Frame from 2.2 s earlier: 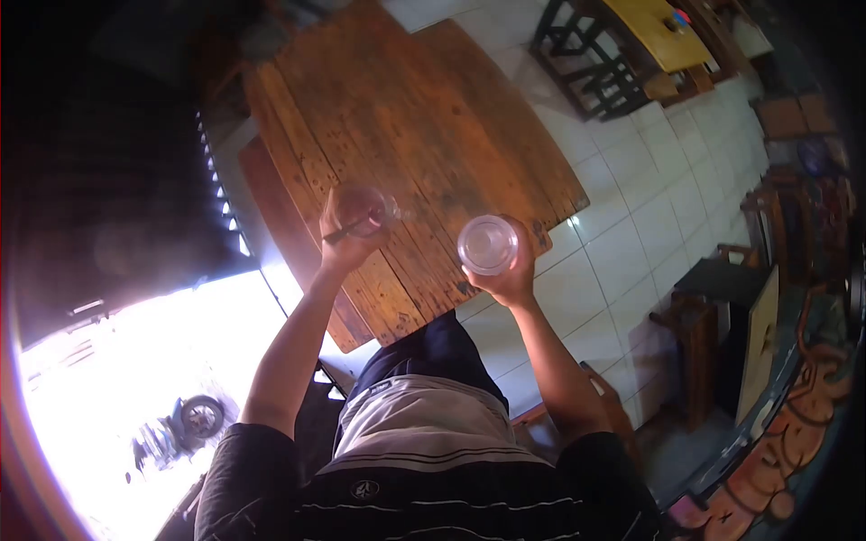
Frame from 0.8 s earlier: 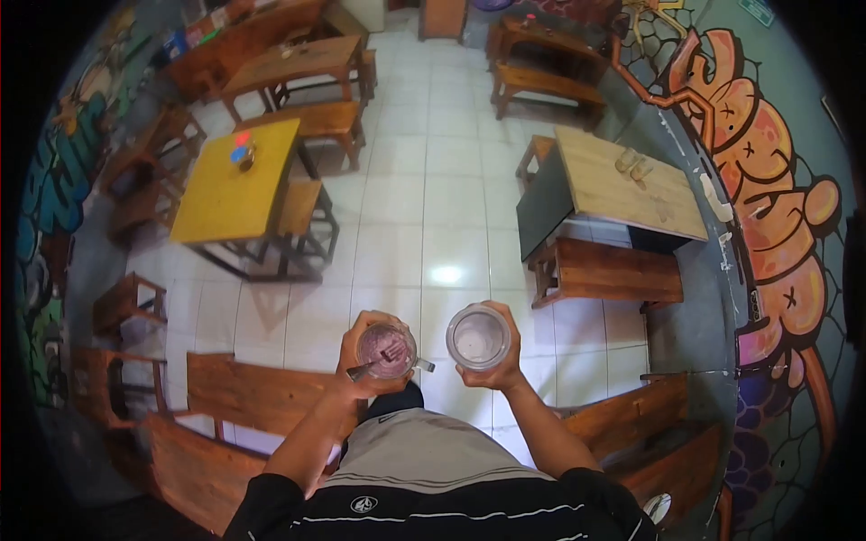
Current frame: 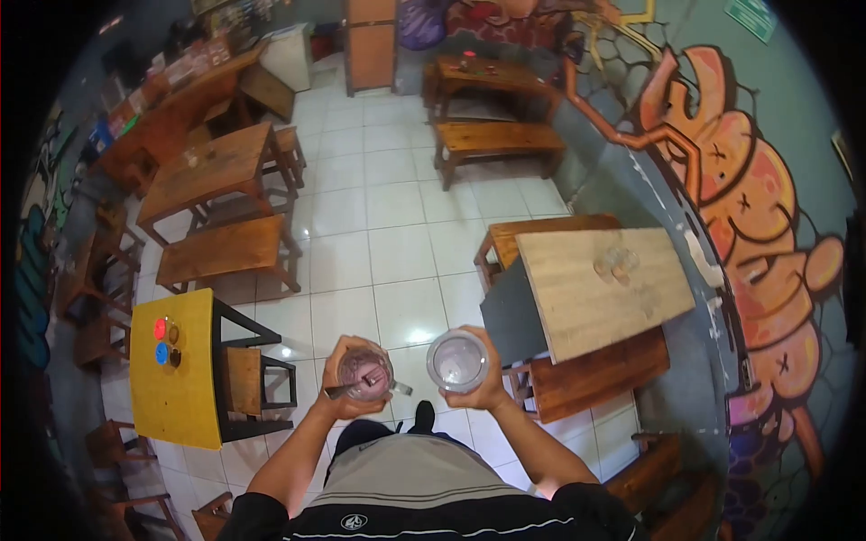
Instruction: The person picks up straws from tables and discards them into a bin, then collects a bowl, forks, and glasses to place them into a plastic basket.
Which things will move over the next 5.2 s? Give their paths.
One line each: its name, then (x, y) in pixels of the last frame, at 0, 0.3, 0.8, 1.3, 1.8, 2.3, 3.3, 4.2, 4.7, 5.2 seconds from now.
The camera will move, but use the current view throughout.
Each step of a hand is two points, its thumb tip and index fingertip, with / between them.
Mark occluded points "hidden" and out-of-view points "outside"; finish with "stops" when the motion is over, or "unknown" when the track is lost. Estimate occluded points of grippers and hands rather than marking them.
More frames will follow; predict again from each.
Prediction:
glass mug with pink residue and a fork: (364, 375) (314, 253) (321, 123) (330, 75) (311, 67) (323, 33) (306, 18) (300, 10) (312, 4) (313, 4)
clear smooth mug: (457, 362) (419, 225) (410, 118) (382, 67) (353, 41) (358, 29) hidden (321, 7) (329, 1) outside
left hand: (390, 397)/(370, 352) (340, 269)/(319, 236) (332, 134)/(326, 115) (342, 81)/(334, 69) (319, 72)/(316, 65) (331, 35)/(325, 30) (312, 19)/(308, 16) (304, 10)/(301, 9) (315, 5)/(313, 3) (316, 5)/(313, 4)
right hand: (443, 392)/(455, 335) (404, 249)/(417, 204) (396, 130)/(417, 109) (375, 76)/(383, 62) (346, 47)/(355, 36) (352, 33)/(359, 26) unknown

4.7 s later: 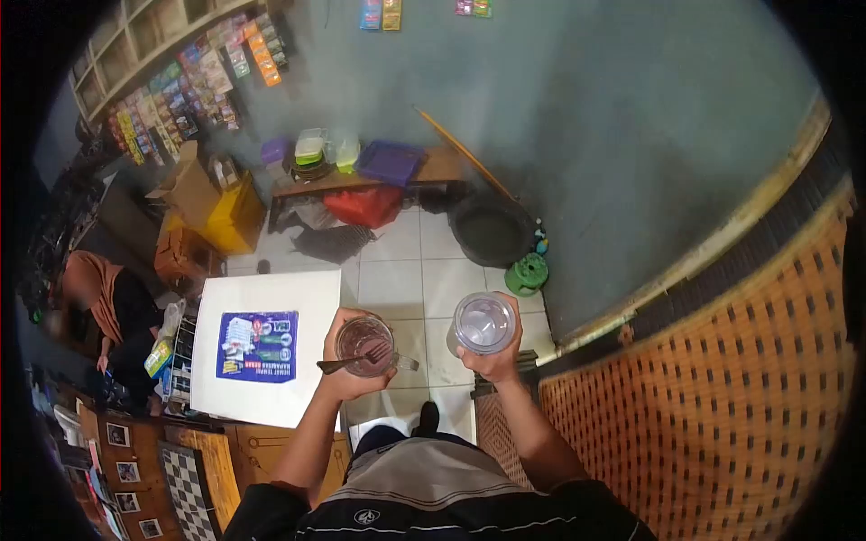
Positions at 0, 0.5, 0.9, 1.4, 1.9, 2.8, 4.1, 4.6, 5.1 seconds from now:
glass mug with pink residue and a fork: (365, 346) (355, 214) (371, 151) (381, 124) (369, 139) (371, 155) stops
clear smooth mug: (483, 323) (459, 187) (461, 150) (439, 114) (404, 129) (382, 146) (367, 143) stops
purple plastic basket: (390, 162) (390, 162) (390, 162) (390, 162) (390, 162) (390, 162) (388, 158) (385, 140) (391, 135)
left hand: (393, 369)/(371, 323) (371, 224)/(356, 197) (385, 154)/(374, 136) (395, 123)/(380, 114) (372, 141)/(367, 130) (374, 158)/(368, 148) (372, 158)/(360, 149) (373, 160)/(361, 156) (401, 161)/(400, 160)
right hand: (460, 347)/(489, 297) (442, 201)/(463, 176) (446, 160)/(466, 143) (429, 122)/(440, 110) (396, 135)/(407, 127) (381, 152)/(385, 139) (414, 152)/(418, 156) (412, 147)/(417, 152) (439, 151)/(444, 154)

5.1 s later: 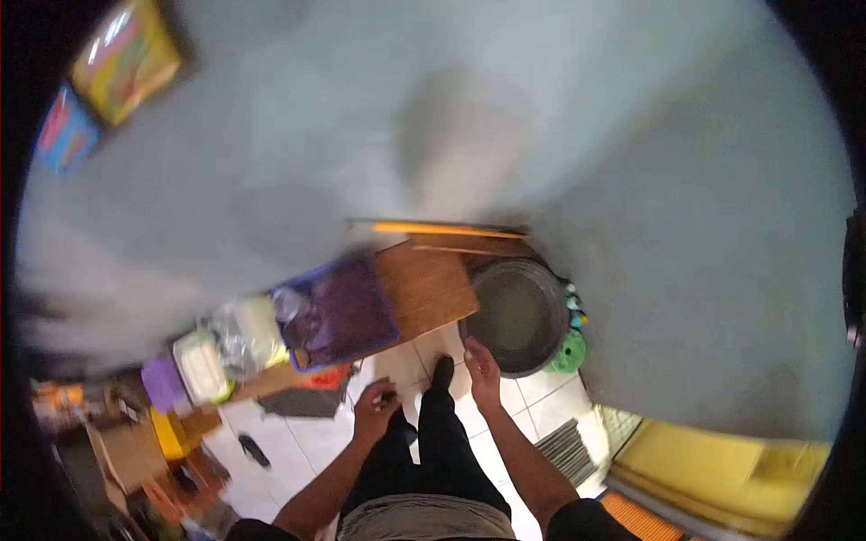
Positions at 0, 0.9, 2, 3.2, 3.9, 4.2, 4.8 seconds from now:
left hand: (400, 400)/(391, 385) outside outside outside outside outside outside
right hand: (466, 356)/(469, 342) outside outside outside outside unknown

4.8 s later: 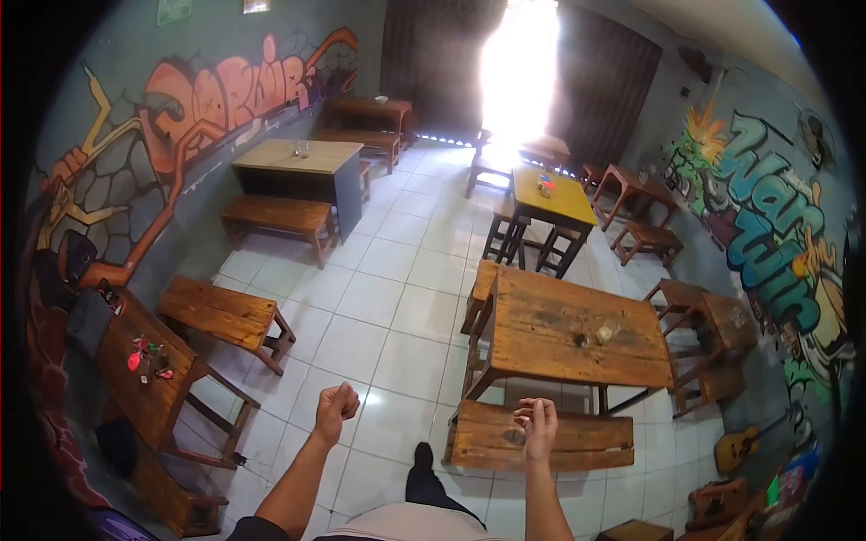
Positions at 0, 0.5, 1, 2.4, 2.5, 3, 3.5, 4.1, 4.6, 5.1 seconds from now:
left hand: (346, 381)/(340, 408) (298, 274)/(304, 299) (355, 161)/(361, 172) (410, 104)/(413, 108) (413, 101)/(415, 105) (399, 97)/(400, 101) (420, 87)/(420, 89) (413, 85)/(413, 87) (412, 81)/(412, 83) (401, 90)/(400, 94)
right hand: (539, 403)/(533, 402) (435, 237)/(431, 240) (452, 182)/(447, 183) (474, 118)/(472, 121) (474, 112)/(472, 115) (449, 98)/(447, 99) (463, 97)/(463, 97) (444, 86)/(443, 86) (443, 85)/(441, 85) (420, 88)/(417, 93)

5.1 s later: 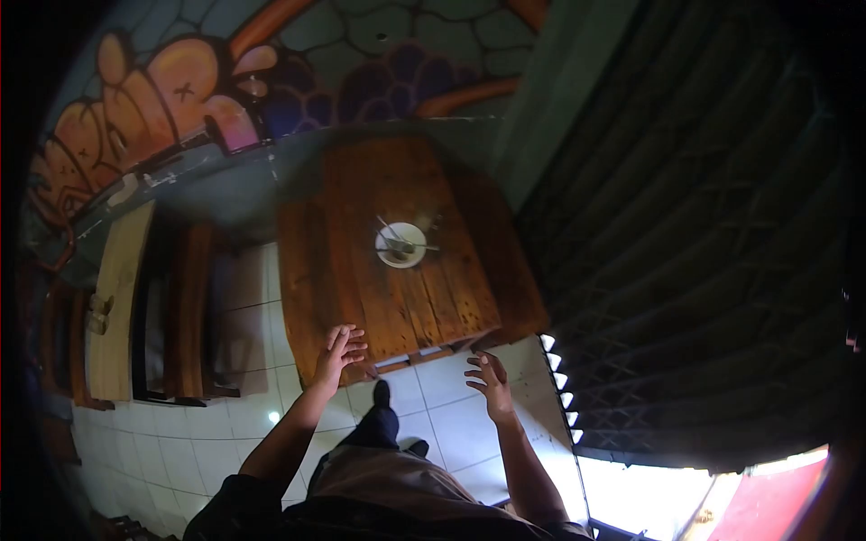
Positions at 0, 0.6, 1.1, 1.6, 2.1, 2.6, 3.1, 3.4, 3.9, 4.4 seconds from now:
white bowl with forks and spoons: (401, 245) (401, 245) (405, 252) (469, 255) (523, 259) (529, 262) (412, 270) (283, 271) (166, 352) (103, 378)
patterned glass mug with beige residue: hidden (427, 213) (427, 213) (427, 213) (427, 213) (412, 249) (320, 337) (208, 381) (128, 446) (93, 465)
left hand: (343, 328)/(354, 327) (361, 227)/(370, 244) (359, 231)/(384, 251) (403, 232)/(436, 246) (444, 231)/(430, 233) (404, 262)/(403, 262) (336, 348)/(338, 358) (240, 394)/(244, 417) (153, 448)/(161, 457) (114, 467)/(120, 479)
right hand: (485, 359)/(478, 353) (414, 263)/(420, 270) (428, 266)/(427, 271) (495, 265)/(480, 264) (544, 268)/(528, 268) (547, 267)/(532, 268) (429, 254)/(416, 261) (302, 250)/(293, 267) (177, 327)/(180, 342) (109, 362)/(114, 369)

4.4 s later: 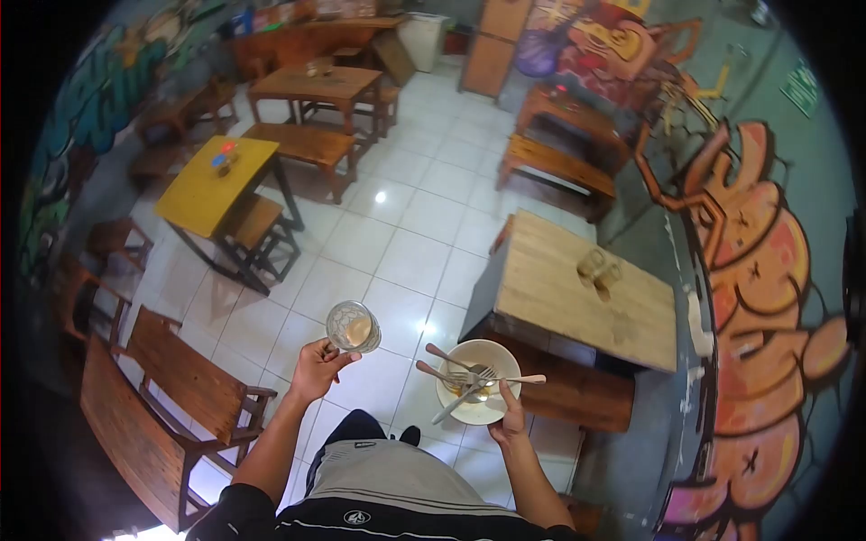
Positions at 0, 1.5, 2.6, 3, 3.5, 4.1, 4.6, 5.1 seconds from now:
white bowl with forks and spoons: (479, 381) (485, 98) (473, 49) (470, 40) (468, 30) (457, 22) (459, 20) (464, 16)
patterned glass mug with beige residue: (353, 329) (421, 68) (436, 32) (440, 20) (442, 14) (435, 8) (442, 4) (446, 3)
left hand: (355, 356)/(339, 361) (417, 86)/(406, 85) (435, 43)/(427, 42) (438, 29)/(432, 28) (440, 21)/(436, 21) (433, 14)/(431, 14) (441, 10)/(438, 8) (444, 8)/(439, 6)
right hand: (501, 382)/(494, 373) (497, 92)/(491, 97) (481, 45)/(477, 49) (478, 36)/(475, 40) (474, 27)/(471, 30) (463, 19)/(461, 22) (463, 17)/(462, 20) (469, 14)/(466, 16)

